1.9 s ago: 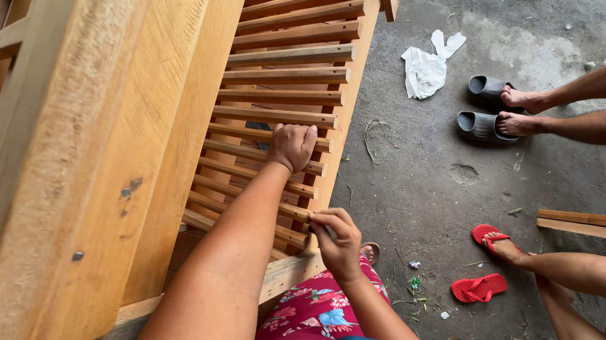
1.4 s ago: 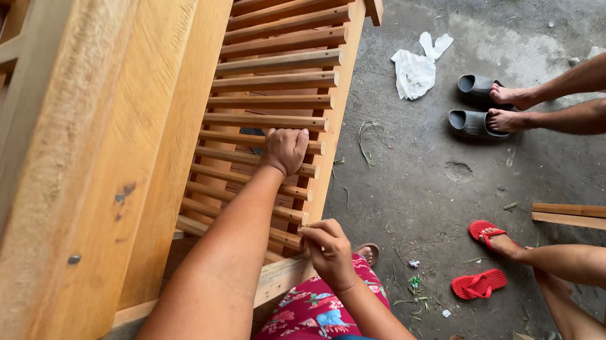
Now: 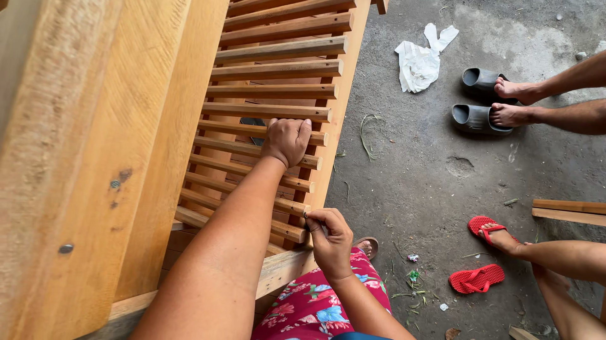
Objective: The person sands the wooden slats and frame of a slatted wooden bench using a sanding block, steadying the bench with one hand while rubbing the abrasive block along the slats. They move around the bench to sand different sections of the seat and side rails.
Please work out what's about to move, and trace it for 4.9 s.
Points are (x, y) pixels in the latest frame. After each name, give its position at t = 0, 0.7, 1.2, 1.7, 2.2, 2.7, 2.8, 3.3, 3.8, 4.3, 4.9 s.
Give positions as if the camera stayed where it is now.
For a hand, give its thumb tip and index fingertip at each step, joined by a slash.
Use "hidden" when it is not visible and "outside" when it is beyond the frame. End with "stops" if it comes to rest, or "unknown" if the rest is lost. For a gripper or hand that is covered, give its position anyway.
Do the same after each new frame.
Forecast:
small folded sandpaper piece: (308, 225) (308, 234) (311, 228) (313, 222) (319, 229) (314, 236) (317, 234) (323, 246) stops
right hand: (309, 218)/(309, 215) (310, 212)/(309, 211) (310, 208)/(310, 207) (312, 205)/(314, 203) (317, 211)/(318, 209) (317, 227)/(318, 226) (314, 228)/(315, 227) (311, 234)/(313, 235) stops

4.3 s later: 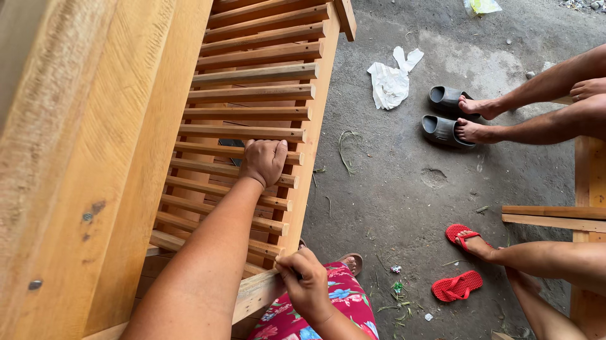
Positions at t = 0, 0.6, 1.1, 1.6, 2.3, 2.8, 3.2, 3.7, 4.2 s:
small folded sandpaper piece: (294, 273) (297, 271) (296, 271) (297, 267) (294, 271) (278, 278) (320, 243) (351, 251) (351, 251)
right hand: (280, 257)/(282, 256) (285, 257)/(287, 256) (285, 256)/(287, 255) (284, 257)/(287, 255) (284, 256)/(286, 254) (269, 274)/(285, 247) (304, 265)/(312, 243) (284, 265)/(308, 237) (326, 187)/(329, 170)

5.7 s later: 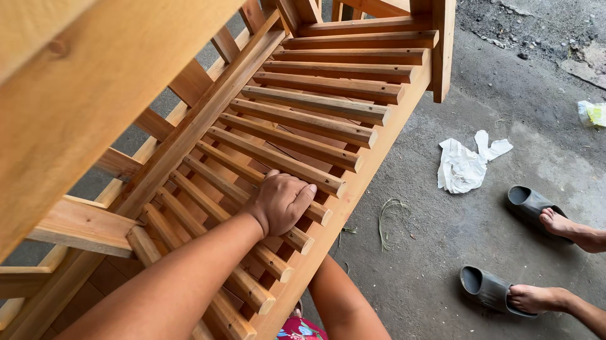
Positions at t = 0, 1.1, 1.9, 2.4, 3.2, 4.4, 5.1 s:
dark rectangular sanding block: hidden (355, 218) (320, 246) (278, 330) (292, 329) (334, 222) (311, 284)
right hand: (282, 190)/(276, 189) (357, 210)/(354, 198) (315, 261)/(322, 234) outside/(271, 308) (306, 313)/(325, 285) (324, 231)/(343, 203) (306, 280)/(326, 263)

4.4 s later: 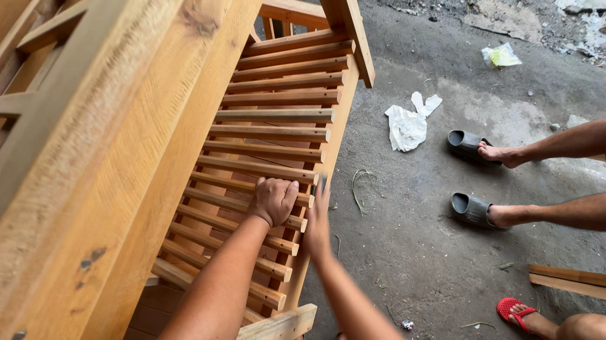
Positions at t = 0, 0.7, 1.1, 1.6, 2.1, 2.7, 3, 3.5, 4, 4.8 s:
dark rectangular sanding block: (319, 194) (315, 246) (301, 281) (304, 266) (308, 247) (342, 118) (331, 167) (341, 137) (328, 184) (334, 181)
left hand: (295, 182)/(292, 196) (296, 185)/(292, 199) (294, 183)/(290, 198) (293, 184)/(289, 198) (291, 186)/(286, 200) (287, 194)/(281, 209) (287, 202)/(282, 215) (287, 208)/(281, 221) (292, 215)/(290, 210) (223, 311)/(215, 335)
right hand: (312, 207)/(321, 181) (309, 249)/(321, 232) (304, 266)/(313, 251) (304, 257)/(310, 238) (301, 261)/(315, 242) (335, 124)/(343, 111) (324, 176)/(335, 159) (336, 142)/(343, 126) (327, 177)/(324, 176) (330, 176)/(330, 169)

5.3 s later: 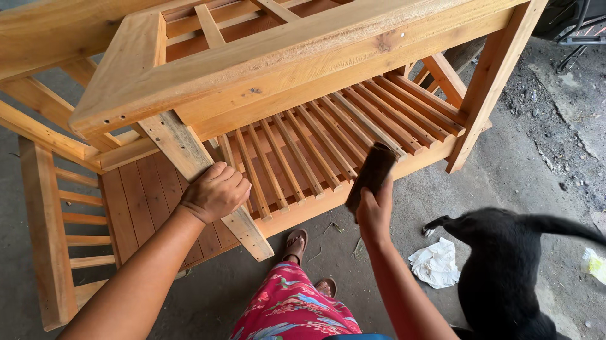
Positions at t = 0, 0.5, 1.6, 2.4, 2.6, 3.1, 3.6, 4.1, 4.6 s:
dark rectangular sanding block: (371, 178) (292, 207) (289, 197) (292, 170) (270, 182) (272, 177) (274, 181) (276, 181) (283, 193)
left hand: (247, 186)/(234, 190) (251, 186)/(240, 189) (262, 200)/(244, 190) (262, 201)/(243, 191) (262, 202)/(242, 194) (250, 196)/(242, 192) (226, 176)/(182, 160) (226, 167)/(162, 157) (212, 149)/(150, 144)
right hand: (365, 189)/(377, 164) (279, 219)/(267, 197) (300, 175)/(275, 185) (290, 151)/(286, 141) (269, 183)/(260, 178) (255, 197)/(243, 179) (256, 193)/(244, 184) (259, 191)/(246, 179) (268, 206)/(256, 190)

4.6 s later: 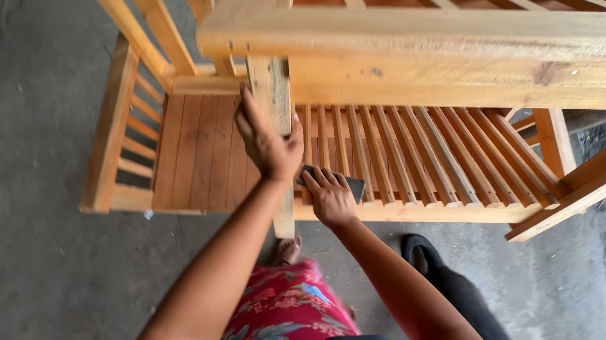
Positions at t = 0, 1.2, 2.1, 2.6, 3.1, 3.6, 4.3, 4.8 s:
dark rectangular sanding block: (331, 184) (329, 173) (333, 170) (334, 165) (336, 162) (337, 162) (330, 139) (331, 142)
left hand: (291, 115)/(241, 88) (297, 116)/(310, 82) (299, 118)/(311, 84) (302, 120)/(314, 86) (301, 119)/(314, 86) (302, 120)/(315, 88) (294, 117)/(308, 87) (295, 118)/(307, 89)
right hand: (312, 191)/(306, 170) (309, 174)/(300, 162) (317, 173)/(299, 155) (315, 169)/(302, 156) (321, 173)/(307, 159) (321, 170)/(310, 156) (308, 147)/(300, 134) (316, 152)/(304, 139)

